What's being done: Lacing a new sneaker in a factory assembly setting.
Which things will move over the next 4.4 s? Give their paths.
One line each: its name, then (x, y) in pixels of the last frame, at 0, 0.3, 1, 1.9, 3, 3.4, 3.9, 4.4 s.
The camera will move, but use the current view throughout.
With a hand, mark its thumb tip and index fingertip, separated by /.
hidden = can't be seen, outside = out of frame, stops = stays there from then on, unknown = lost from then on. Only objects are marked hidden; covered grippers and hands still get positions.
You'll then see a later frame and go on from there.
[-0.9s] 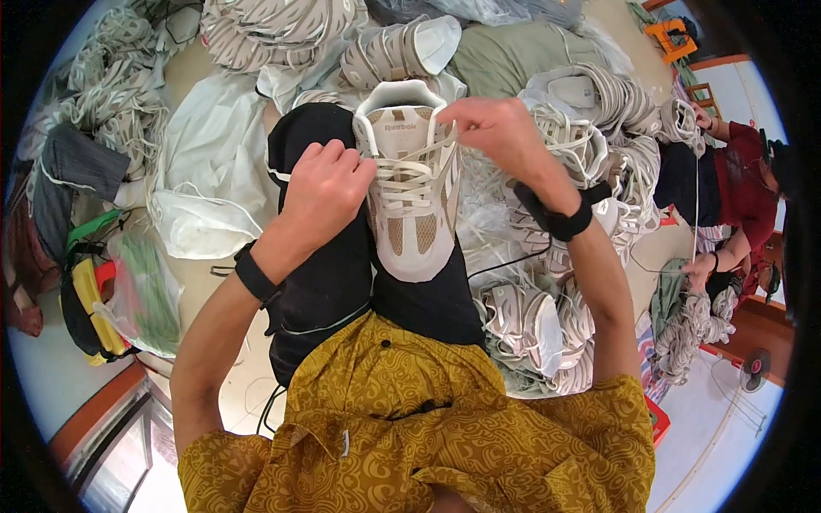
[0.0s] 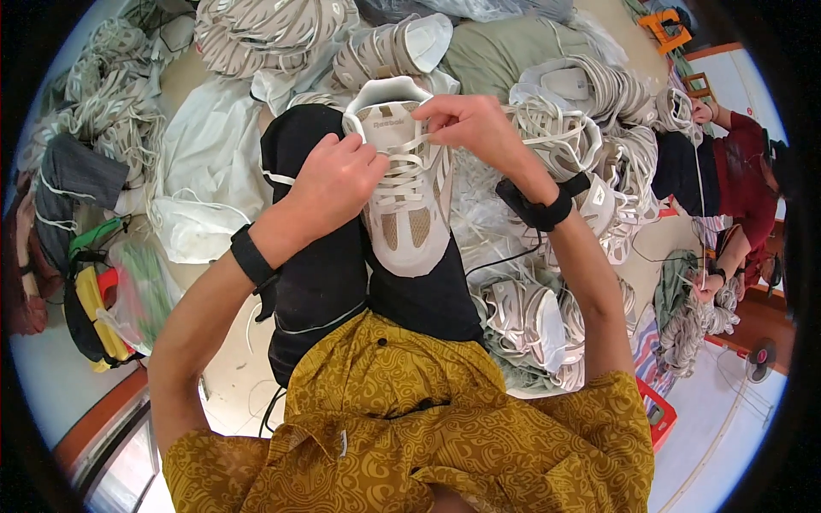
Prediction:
left hand: (367, 175)/(370, 169) (354, 161)/(353, 164) (350, 167)/(349, 156) (319, 151)/(315, 148) (270, 131)/(267, 128) (284, 127)/(283, 122) (255, 115)/(255, 108) (242, 160)/(240, 157)
right hand: (434, 135)/(420, 115) (423, 138)/(403, 116) (468, 127)/(452, 105) (453, 120)/(438, 91) (463, 119)/(450, 84) (477, 107)/(465, 77) (472, 89)/(464, 59) (478, 97)/(472, 70)

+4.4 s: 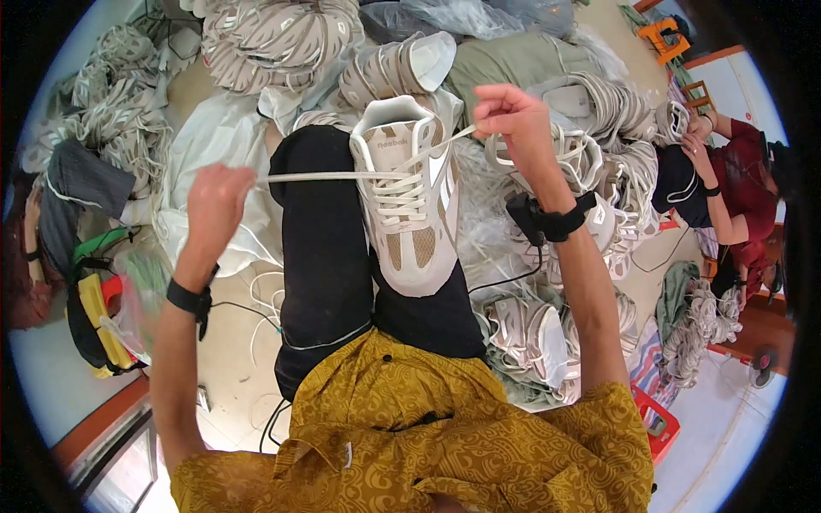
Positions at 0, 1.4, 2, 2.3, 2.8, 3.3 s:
cream flat shoelace: (400, 177) (400, 176) (403, 182) (400, 183) (398, 192) (397, 194)
left hand: (251, 179)/(249, 176) (215, 148)/(217, 142) (222, 62)/(234, 59) (234, 12)/(262, 1) (316, 15)/outside (374, 159)/(367, 146)
right hand: (481, 120)/(475, 93) (511, 138)/(497, 114) (552, 93)/(553, 87) (542, 69)/(547, 68) (516, 42)/(509, 15) (408, 165)/(401, 136)

